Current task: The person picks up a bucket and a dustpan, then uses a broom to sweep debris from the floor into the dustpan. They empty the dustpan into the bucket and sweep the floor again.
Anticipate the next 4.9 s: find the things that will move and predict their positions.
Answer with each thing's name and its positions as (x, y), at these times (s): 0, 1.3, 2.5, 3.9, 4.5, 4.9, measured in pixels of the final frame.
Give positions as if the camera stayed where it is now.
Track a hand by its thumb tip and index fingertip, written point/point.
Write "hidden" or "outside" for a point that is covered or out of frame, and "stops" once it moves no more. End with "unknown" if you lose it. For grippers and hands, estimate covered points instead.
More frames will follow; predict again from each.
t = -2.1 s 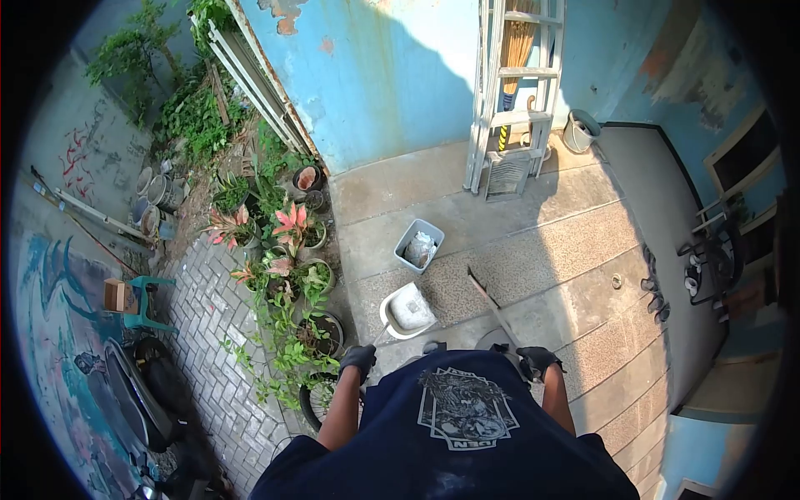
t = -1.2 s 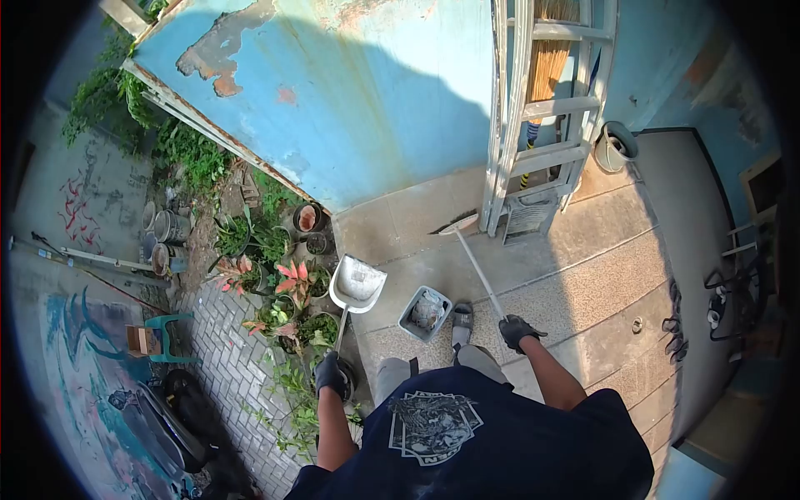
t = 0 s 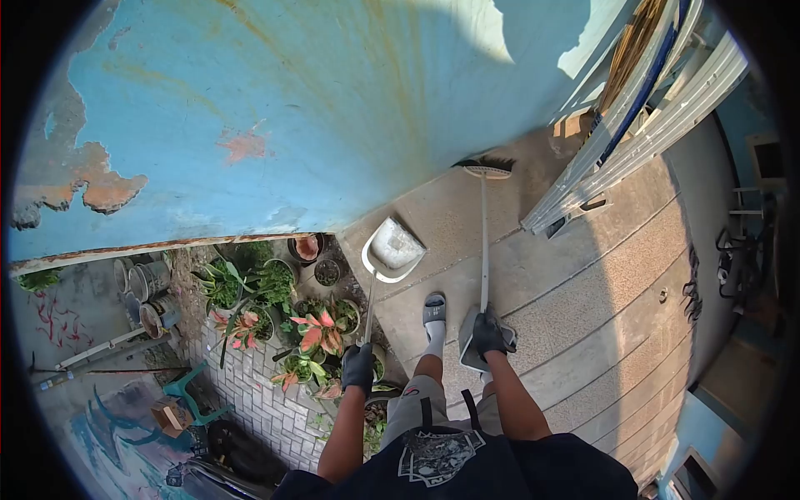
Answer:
white long-handled dustpan: (394, 249) (375, 274) (381, 279) (386, 275) (382, 282) (379, 289)
broom with black bristles: (485, 237) (433, 269) (446, 283) (472, 289) (447, 305) (417, 342)
left hand: (366, 347)/(369, 354) (348, 366)/(351, 372) (343, 360)/(344, 367) (348, 304)/(345, 311) (349, 312)/(350, 315) (351, 323)/(353, 324)
right hand: (482, 314)/(489, 303) (466, 336)/(469, 322) (477, 340)/(485, 339) (486, 361)/(492, 349) (478, 370)/(483, 359) (459, 399)/(460, 392)

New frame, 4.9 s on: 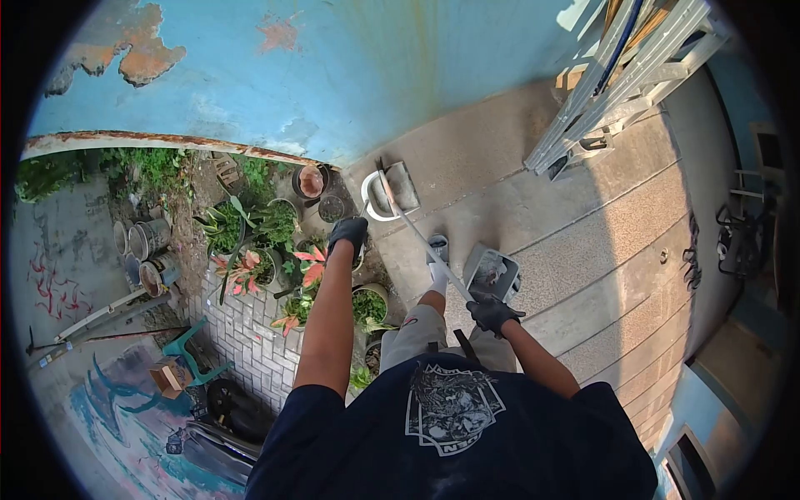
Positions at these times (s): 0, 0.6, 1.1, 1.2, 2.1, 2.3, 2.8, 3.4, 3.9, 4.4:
white long-handled dustpan: (390, 191) (385, 213) (384, 213) (383, 214) (363, 209) (367, 212) (368, 212) (370, 212) (370, 214) (370, 230)
broom with black bristles: (428, 247) (485, 220) (440, 219) (455, 200) (446, 222) (435, 239) (461, 217) (453, 232) (431, 244) (418, 266)
left hand: (361, 225)/(362, 230) (346, 266)/(348, 272) (351, 266)/(353, 272) (346, 275)/(348, 281) (326, 262)/(330, 269) (336, 261)/(336, 268) (331, 260)/(334, 270) (336, 264)/(335, 271) (340, 266)/(337, 274) (349, 278)/(349, 282)
right hand: (472, 308)/(472, 305) (482, 283)/(492, 274) (475, 292)/(479, 292) (479, 266)/(488, 256) (472, 295)/(478, 282) (449, 299)/(454, 289) (475, 294)/(481, 280) (476, 300)/(476, 294) (468, 315)/(467, 314) (451, 316)/(448, 316)

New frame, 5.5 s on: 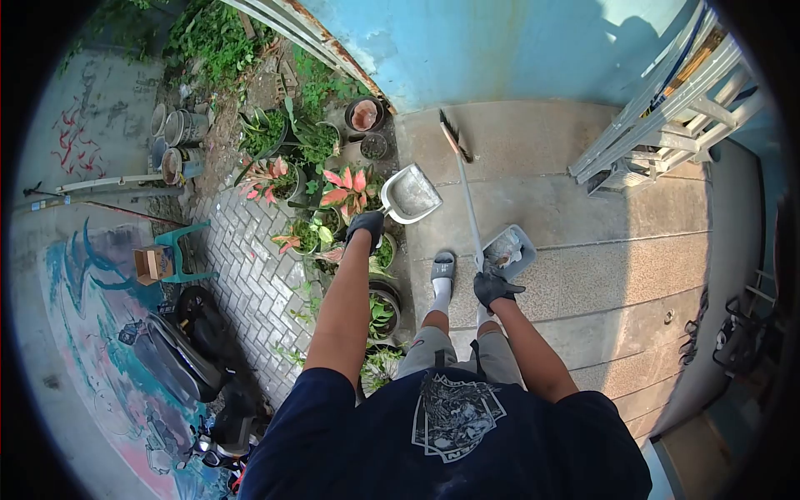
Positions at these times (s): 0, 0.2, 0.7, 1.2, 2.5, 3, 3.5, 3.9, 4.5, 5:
white long-handled dustpan: (411, 194) (404, 196) (405, 211) (413, 261) (414, 275) (410, 275) (418, 261) (426, 262) (427, 277) (423, 291)
broom with black bristles: (470, 210) (438, 229) (469, 178) (488, 240) (451, 212) (500, 213) (510, 237) (526, 197) (510, 253) (476, 255)
left hand: (379, 218)/(381, 224) (377, 216)/(378, 223) (365, 292)/(364, 295) (377, 371)/(382, 374) (388, 402)/(390, 399) (384, 395)/(387, 393) (385, 387)/(389, 388) (399, 372)/(402, 373) (405, 380)/(408, 382) (408, 400)/(411, 399)
right hand: (478, 275)/(480, 268) (468, 284)/(467, 282) (490, 239)/(497, 231) (544, 277)/(543, 267) (503, 236)/(507, 244) (557, 247)/(558, 250) (563, 272)/(563, 272) (556, 253)/(558, 245) (553, 299)/(547, 299) (511, 295)/(510, 289)

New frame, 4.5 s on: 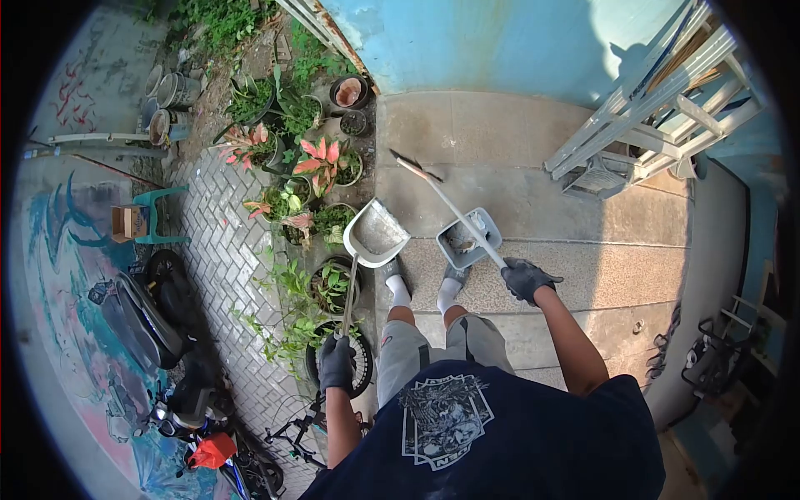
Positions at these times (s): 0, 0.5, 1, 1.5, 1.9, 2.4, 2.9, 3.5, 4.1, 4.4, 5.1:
white long-handled dustpan: (376, 234) (371, 248) (355, 224) (351, 219) (352, 196) (351, 192) (349, 195) (353, 198) (352, 203) (351, 209) (449, 331)
broom with black bristles: (464, 220) (433, 226) (462, 238) (430, 249) (423, 258) (363, 253) (389, 271) (370, 279) (382, 264) (373, 275) (521, 390)
left hand: (344, 338)/(347, 342) (345, 360)/(349, 361) (329, 266)/(326, 268) (329, 216)/(326, 216) (332, 193)/(325, 194) (327, 198)/(322, 194) (328, 205)/(325, 202) (333, 213)/(330, 208) (330, 224)/(327, 218) (313, 226)/(308, 221) (323, 427)/(326, 404)
right hand: (506, 270)/(501, 272) (466, 270)/(466, 264) (468, 298)/(473, 292) (423, 307)/(427, 302) (410, 317)/(414, 312) (347, 305)/(346, 306) (360, 310)/(357, 312) (348, 322)/(348, 326) (369, 310)/(375, 305) (394, 343)/(390, 353) (496, 432)/(494, 438)

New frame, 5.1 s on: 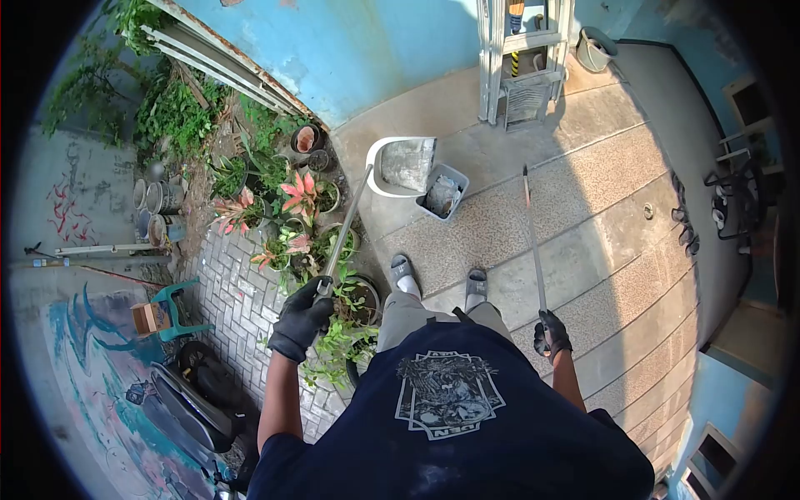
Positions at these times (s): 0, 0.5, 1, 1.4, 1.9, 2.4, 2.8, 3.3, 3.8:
white long-handled dustpan: (402, 166) (456, 199) (451, 193) (460, 194) (431, 126) (381, 95) (368, 87) (366, 84) (345, 63)
broom with black bristles: (535, 250) (558, 317) (557, 320) (559, 318) (560, 308) (535, 275) (486, 189) (446, 130) (383, 52)
left hand: (330, 302)/(329, 282) (447, 330)/(438, 308) (449, 337)/(443, 326) (452, 332)/(449, 335) (385, 312)/(381, 310) (346, 96)/(343, 98) (345, 63)/(345, 66) (337, 44)/(336, 46) (345, 116)/(339, 113)
right hand: (543, 310)/(546, 320) (558, 360)/(554, 364) (559, 356)/(555, 363) (561, 357)/(562, 365) (556, 343)/(558, 351) (534, 319)/(533, 326) (490, 241)/(485, 244) (457, 162)/(450, 162) (393, 32)/(391, 32)

